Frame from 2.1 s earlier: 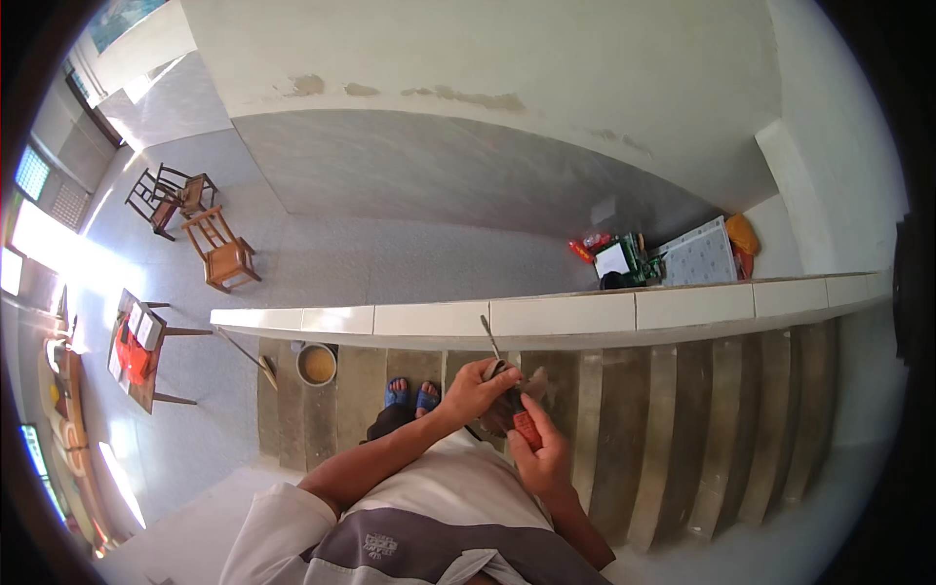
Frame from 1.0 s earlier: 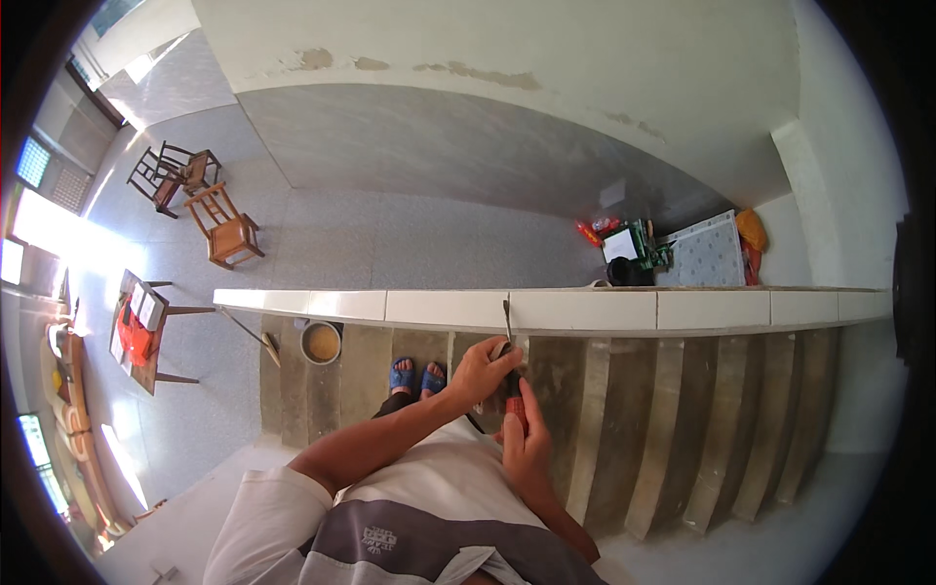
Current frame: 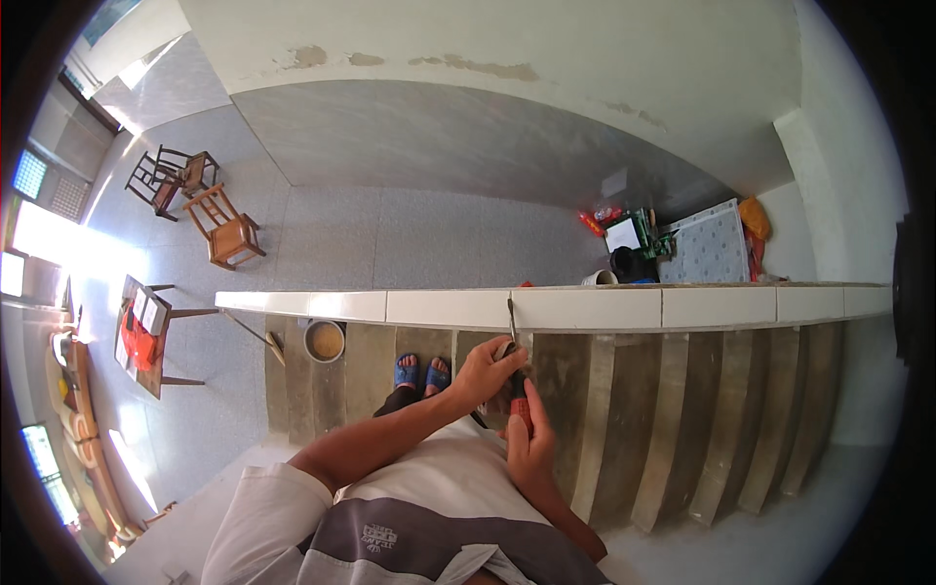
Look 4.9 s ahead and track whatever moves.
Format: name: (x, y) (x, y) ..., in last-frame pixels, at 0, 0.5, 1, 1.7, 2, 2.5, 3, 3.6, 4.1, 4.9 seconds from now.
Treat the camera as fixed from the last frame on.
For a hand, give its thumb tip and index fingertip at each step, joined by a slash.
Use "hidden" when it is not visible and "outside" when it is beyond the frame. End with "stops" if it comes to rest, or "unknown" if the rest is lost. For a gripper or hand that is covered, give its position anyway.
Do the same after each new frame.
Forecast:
red-handled screwdriver: (518, 382) (514, 373) (519, 377) (518, 376) (515, 375) (522, 390) (521, 386) (521, 383) (525, 385) (531, 409)
brown cleaning rag: (500, 386) (496, 381) (501, 387) (499, 388) (498, 386) (504, 399) (500, 402) (501, 396) (504, 399) (513, 416)
left hand: (522, 350)/(519, 356) (521, 344)/(522, 351) (522, 345)/(524, 354) (523, 343)/(528, 352) (520, 343)/(528, 352) (526, 358)/(532, 368) (523, 352)/(530, 365) (523, 351)/(527, 366) (528, 353)/(531, 370) (532, 375)/(532, 389)
right hand: (517, 417)/(526, 383) (517, 409)/(526, 376) (518, 411)/(531, 377) (514, 414)/(530, 378) (513, 412)/(530, 376) (519, 426)/(533, 390) (523, 420)/(533, 389) (525, 418)/(531, 386) (527, 418)/(537, 385) (534, 438)/(542, 405)

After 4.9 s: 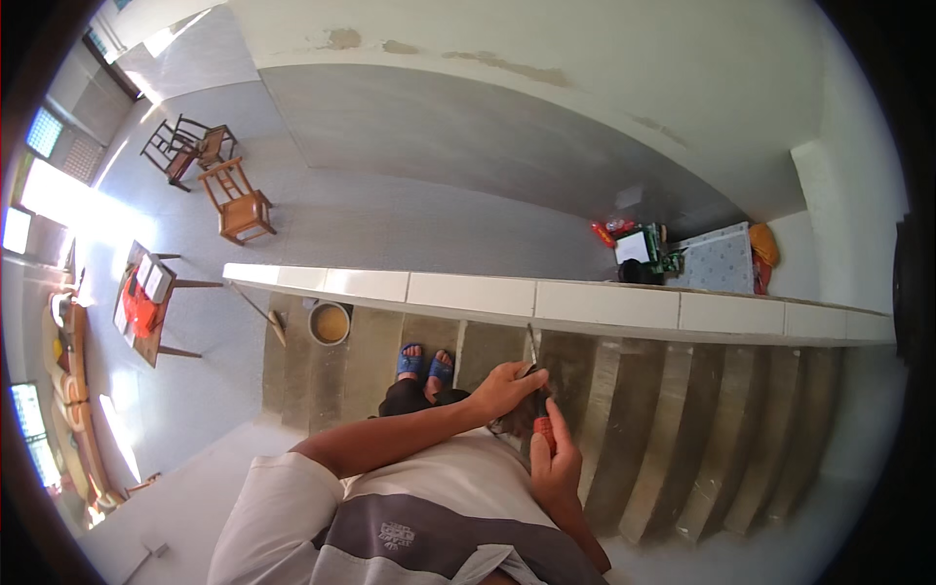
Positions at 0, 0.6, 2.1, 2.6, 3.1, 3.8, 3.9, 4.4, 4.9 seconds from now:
red-handled screwdriver: (540, 404) (622, 392) (572, 373) (547, 374) (545, 366) (547, 368) (547, 365) (601, 402) (624, 393)
brown cleaning rag: (519, 411) (510, 302) (516, 404) (524, 397) (521, 392) (522, 394) (522, 392) (559, 415) (585, 395)
left hand: (542, 371)/(540, 386) (497, 293)/(488, 277) (531, 391)/(538, 381) (549, 355)/(555, 365) (546, 346)/(552, 359) (549, 348)/(553, 361) (547, 343)/(552, 357) (599, 374)/(596, 382) (612, 345)/(615, 355)
right hand: (541, 433)/(551, 401) (605, 438)/(625, 400) (569, 416)/(578, 382) (546, 406)/(555, 374) (547, 400)/(554, 367) (550, 398)/(557, 368) (549, 395)/(557, 365) (596, 442)/(612, 410) (629, 436)/(638, 400)

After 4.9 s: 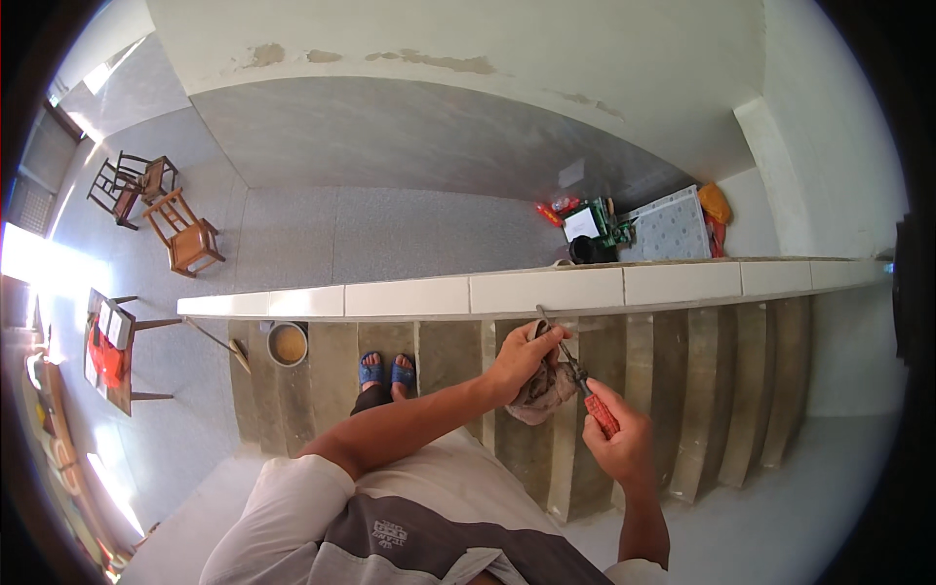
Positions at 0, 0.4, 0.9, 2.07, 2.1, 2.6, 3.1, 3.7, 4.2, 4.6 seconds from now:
red-handled screwdriver: (581, 379) (597, 364) (631, 330) (582, 391) (583, 390) (611, 356) (595, 342) (605, 334) (596, 328) (602, 322)
brown cleaning rag: (543, 385) (552, 381) (578, 374) (540, 401) (541, 398) (577, 376) (569, 358) (578, 355) (578, 347) (578, 338)
left hand: (562, 331)/(568, 340) (566, 325)/(573, 339) (579, 314)/(588, 330) (542, 352)/(549, 363) (542, 349)/(549, 361) (568, 327)/(576, 337) (544, 320)/(550, 316) (549, 324)/(558, 320) (549, 320)/(560, 318) (542, 311)/(556, 314)
right hand: (593, 420)/(596, 384) (619, 399)/(614, 364) (668, 323)/(662, 308) (597, 423)/(602, 390) (598, 421)/(602, 387) (627, 379)/(620, 353) (619, 355)/(602, 336) (629, 341)/(607, 326) (620, 332)/(598, 322) (622, 321)/(599, 309)

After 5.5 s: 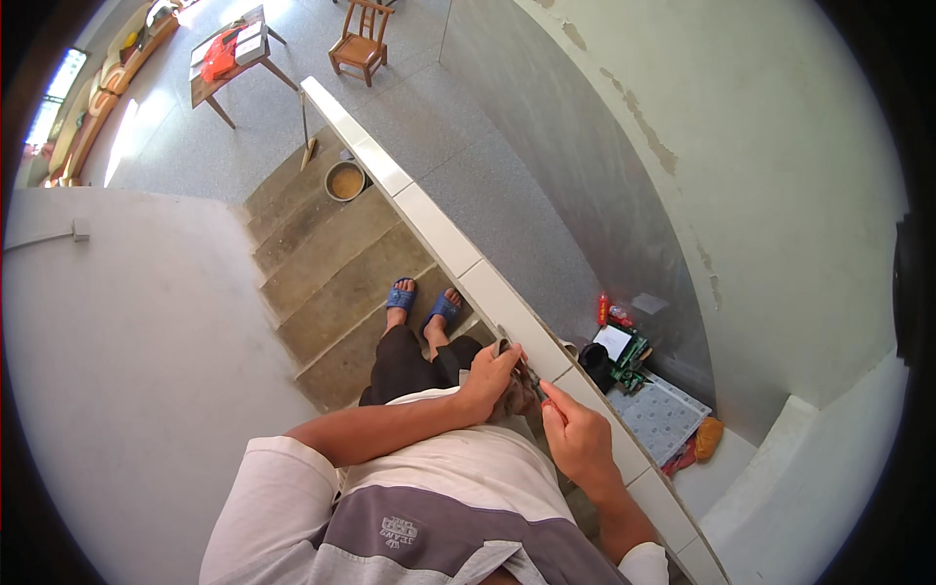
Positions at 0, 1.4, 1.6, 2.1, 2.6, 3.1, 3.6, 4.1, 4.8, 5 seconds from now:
red-handled screwdriver: (538, 388) (538, 384) (534, 380) (523, 366) (517, 349) (527, 366) (523, 362) (522, 357) (513, 343) (515, 341)
brown cleaning rag: (516, 389) (514, 385) (513, 381) (506, 375) (504, 359) (512, 369) (511, 365) (511, 363) (503, 353) (505, 353)
left hand: (516, 342)/(523, 358) (517, 337)/(522, 351) (515, 334)/(522, 348) (504, 322)/(512, 336) (501, 309)/(509, 323) (507, 320)/(516, 336) (504, 317)/(513, 333) (504, 316)/(512, 330) (496, 303)/(505, 319) (495, 298)/(504, 314)
right hand: (549, 407)/(546, 382) (546, 401)/(545, 379) (546, 398)/(543, 377) (538, 385)/(534, 365) (531, 368)/(528, 347) (539, 382)/(537, 359) (535, 379)/(534, 357) (534, 375)/(533, 355) (528, 360)/(523, 340) (526, 355)/(523, 336)

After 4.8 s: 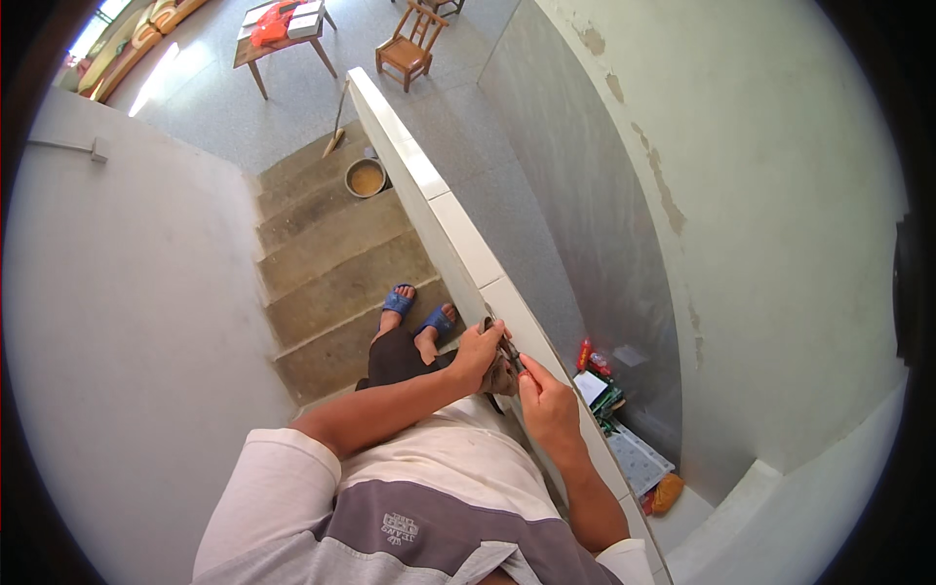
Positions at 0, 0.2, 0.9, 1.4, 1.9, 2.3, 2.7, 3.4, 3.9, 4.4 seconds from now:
red-handled screwdriver: (516, 360) (518, 358) (518, 352) (514, 351) (585, 367) (596, 366) (597, 374) (600, 372) (572, 413) (548, 396)
brown cleaning rag: (500, 370) (502, 370) (498, 362) (496, 363) (485, 278) (533, 358) (499, 302) (524, 344) (525, 406) (492, 381)
left hand: (503, 320)/(508, 337) (503, 316)/(508, 332) (502, 312)/(506, 328) (498, 310)/(502, 325) (497, 283)/(493, 263) (545, 416)/(575, 391) (534, 336)/(541, 308) (548, 382)/(564, 360) (559, 430)/(561, 419) (529, 402)/(543, 367)
right hand: (528, 378)/(525, 359) (527, 373)/(525, 355) (527, 365)/(524, 350) (524, 362)/(523, 346) (590, 394)/(589, 371) (601, 393)/(601, 368) (600, 399)/(600, 375) (604, 401)/(606, 374) (586, 436)/(580, 414) (561, 412)/(557, 393)

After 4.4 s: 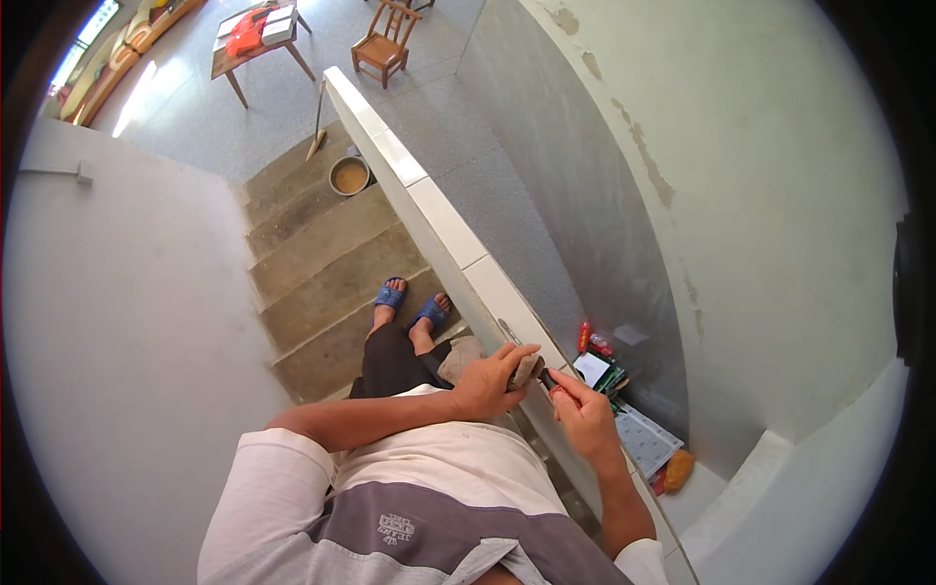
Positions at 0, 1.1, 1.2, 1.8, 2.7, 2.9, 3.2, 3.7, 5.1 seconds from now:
red-handled screwdriver: (544, 377) (548, 362) (550, 365) (541, 344) (629, 381) (622, 386) (623, 386) (625, 382) (610, 386)
brown cleaning rag: (486, 366) (498, 350) (498, 350) (502, 336) (544, 370) (503, 290) (494, 295) (460, 240) (506, 415)
left hand: (525, 385)/(537, 348) (534, 380)/(552, 338) (533, 380)/(552, 338) (527, 354)/(540, 319) (571, 409)/(597, 388) (516, 299)/(524, 274) (523, 324)/(532, 295) (479, 264)/(484, 238) (503, 455)/(530, 463)
right hand: (558, 393)/(553, 373) (563, 389)/(563, 370) (562, 388)/(563, 367) (552, 362)/(551, 342) (619, 408)/(631, 382) (616, 413)/(630, 388) (614, 411)/(628, 386) (616, 411)/(631, 385) (612, 407)/(617, 383)

